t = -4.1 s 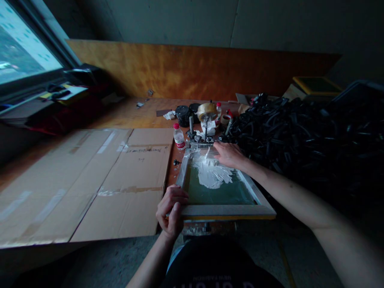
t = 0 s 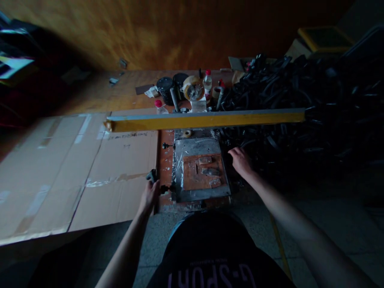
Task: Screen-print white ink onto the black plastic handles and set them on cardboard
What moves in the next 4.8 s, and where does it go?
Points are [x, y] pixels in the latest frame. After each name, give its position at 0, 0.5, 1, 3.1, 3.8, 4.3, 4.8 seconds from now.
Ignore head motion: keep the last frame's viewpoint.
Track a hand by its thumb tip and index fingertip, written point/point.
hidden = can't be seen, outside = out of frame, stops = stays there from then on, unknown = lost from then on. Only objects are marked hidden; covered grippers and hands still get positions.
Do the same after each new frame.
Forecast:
aluminium screen-printing frame with green mesh: [207, 122] [207, 122] [206, 165] [211, 120] [211, 120] [211, 118] [203, 168]
black plastic handle: hidden [208, 167] hidden [146, 183] [137, 188] stops
black plastic handle: hidden hidden hidden hidden [233, 154] [200, 167] hidden
right hand: [230, 156]/[226, 157] [216, 162]/[211, 160] [229, 148]/[222, 145] [214, 161]/[214, 162] [234, 154]/[231, 151] [214, 164]/[207, 162] unknown

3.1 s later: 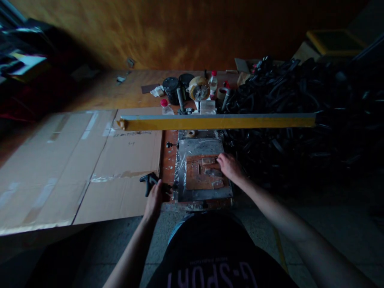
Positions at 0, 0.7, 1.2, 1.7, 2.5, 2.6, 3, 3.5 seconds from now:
aluminium screen-printing frame with green mesh: [216, 122] [216, 122] [220, 119] [208, 168] [205, 167] [205, 167] [206, 170] [225, 124]
small ink-covered squeegee: [204, 134] [204, 134] [204, 134] [204, 134] [205, 170] [201, 171] [199, 144] hidden
black plastic handle: [151, 181] [142, 186] stops
black plastic handle: hidden [236, 155] [204, 167] hidden hidden hidden hidden [204, 167]
right hand: [217, 162]/[218, 163] [238, 156]/[235, 153] [218, 165]/[210, 163] unknown

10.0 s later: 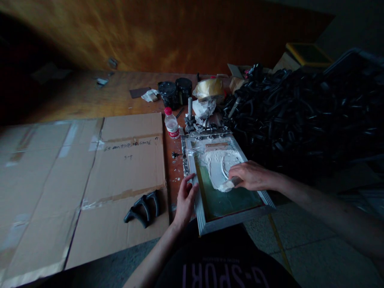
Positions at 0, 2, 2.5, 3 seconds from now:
aluminium screen-printing frame with green mesh: [226, 179] [250, 146] stops
small ink-covered squeegee: [229, 184] [228, 123] stops
crumpled white tissue: hidden [209, 176] [219, 177] [231, 179]
right hand: [237, 184]/[235, 184] [212, 174]/[212, 173] unknown

